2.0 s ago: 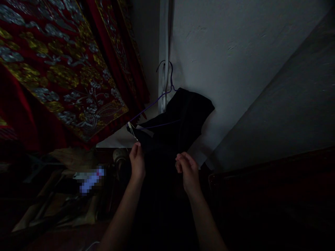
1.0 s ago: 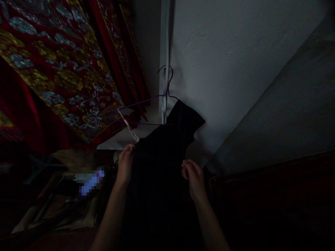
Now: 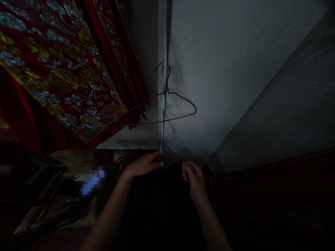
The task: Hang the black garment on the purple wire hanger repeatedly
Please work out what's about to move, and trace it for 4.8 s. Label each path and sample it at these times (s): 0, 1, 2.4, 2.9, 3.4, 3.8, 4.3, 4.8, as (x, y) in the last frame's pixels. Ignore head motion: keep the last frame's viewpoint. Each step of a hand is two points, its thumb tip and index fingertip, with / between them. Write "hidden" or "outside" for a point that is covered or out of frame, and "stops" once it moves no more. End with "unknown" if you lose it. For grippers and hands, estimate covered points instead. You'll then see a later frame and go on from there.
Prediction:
black garment: (160, 206) (158, 213) (160, 204) (163, 194) (166, 197) (174, 193) (179, 204) (184, 202)
left hand: (164, 163)/(165, 159) (167, 164)/(166, 158) (146, 165)/(142, 163) (152, 157)/(146, 140) (164, 171)/(166, 171) (181, 184)/(187, 164) (185, 169)/(186, 159) (159, 166)/(163, 161)
right hand: (183, 162)/(184, 170) (161, 182)/(165, 192) (171, 150)/(164, 163) (162, 139)/(159, 135) (183, 142)/(180, 148) (199, 116)/(190, 122) (210, 134)/(200, 152) (230, 142)/(221, 157)

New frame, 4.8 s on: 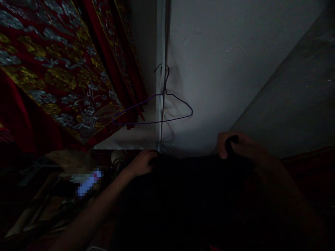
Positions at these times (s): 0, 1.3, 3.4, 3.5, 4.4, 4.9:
black garment: (181, 202) (154, 180) (165, 169) (166, 168) (164, 183) (134, 201)
purple wire hanger: (162, 104) (170, 104) (163, 103) (165, 101) (157, 122) (124, 163)
left hand: (156, 166)/(161, 161) (122, 116)/(126, 113) (136, 105)/(136, 109) (139, 105)/(138, 107) (156, 99)/(155, 105) (164, 126)/(171, 138)
right hand: (225, 144)/(216, 158) (188, 123)/(190, 131) unknown

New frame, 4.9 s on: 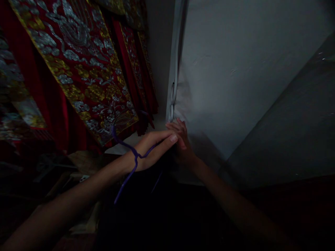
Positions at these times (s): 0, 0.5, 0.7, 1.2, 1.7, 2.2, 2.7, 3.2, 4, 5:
black garment: (147, 202) (158, 167) (160, 171) (164, 183) (164, 184) (169, 180) (169, 177) (168, 176) (168, 175) (171, 176)
purple wire hanger: (139, 166) (167, 104) (172, 107) (172, 116) stops
right hand: (164, 149)/(164, 127) (192, 117)/(197, 105) (199, 125)/(207, 112) (195, 133)/(206, 121) (196, 134)/(204, 119) (179, 181)/(180, 176) (175, 178)/(177, 177) (175, 178)/(175, 184) (178, 170)/(175, 174) (176, 128)/(177, 133)

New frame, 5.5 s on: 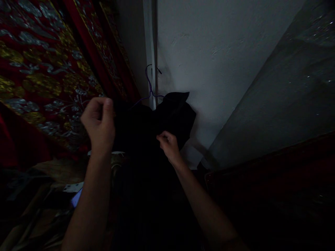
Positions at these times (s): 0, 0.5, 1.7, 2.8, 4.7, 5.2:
black garment: (149, 171) (149, 180) (153, 180) (148, 185) (161, 166) (142, 191)
purple wire hanger: (151, 105) (151, 105) (151, 105) (151, 105) (140, 101) (131, 143)
left hand: (108, 101)/(112, 106) (119, 149)/(125, 152) (139, 155)/(139, 159) (116, 136)/(113, 144) (122, 108)/(124, 109) (151, 124)/(157, 125)
right hand: (157, 136)/(159, 139) (163, 161)/(167, 168) (175, 113)/(173, 116) (170, 125)/(177, 133) (236, 87)/(192, 97) (154, 152)/(150, 125)

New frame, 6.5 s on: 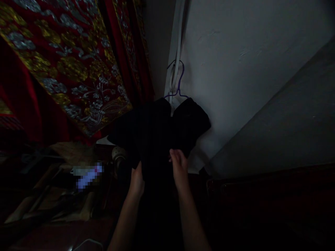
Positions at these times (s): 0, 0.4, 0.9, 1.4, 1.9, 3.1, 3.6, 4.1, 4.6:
black garment: (159, 166) (157, 166) (167, 167) (166, 166) (169, 167) (157, 176) (165, 197) (164, 186) (158, 182)
left hand: (144, 157)/(143, 154) (139, 160)/(131, 157) (164, 172)/(166, 168) (164, 168)/(167, 170) (167, 169)/(169, 172) (135, 135)/(138, 137) (173, 144)/(176, 144) (165, 167)/(170, 164) (138, 155)/(135, 157)
right hand: (172, 150)/(172, 154) (163, 160)/(165, 170) (165, 165)/(166, 175) (167, 161)/(165, 165) (183, 117)/(179, 119) (171, 161)/(169, 166) (167, 153)/(162, 154) (189, 119)/(182, 115) (200, 124)/(203, 130)

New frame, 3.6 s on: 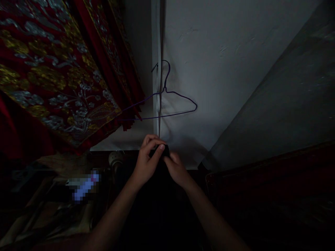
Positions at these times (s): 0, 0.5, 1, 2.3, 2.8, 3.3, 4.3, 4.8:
black garment: (160, 199) (159, 188) (153, 184) (165, 173) (170, 170) (184, 181) (154, 161) (163, 175)
purple wire hanger: (162, 101) (162, 101) (162, 101) (162, 105) (166, 99) (158, 111) (151, 91) (160, 109)
left hand: (163, 145)/(167, 145) (159, 169)/(164, 165) (132, 159)/(129, 161) (140, 107)/(142, 104) (133, 107)/(134, 108) (151, 109)/(165, 113) (142, 139)/(148, 129) (166, 169)/(164, 169)
right hand: (160, 154)/(155, 156) (178, 118)/(171, 115) (190, 122)/(194, 128) unknown

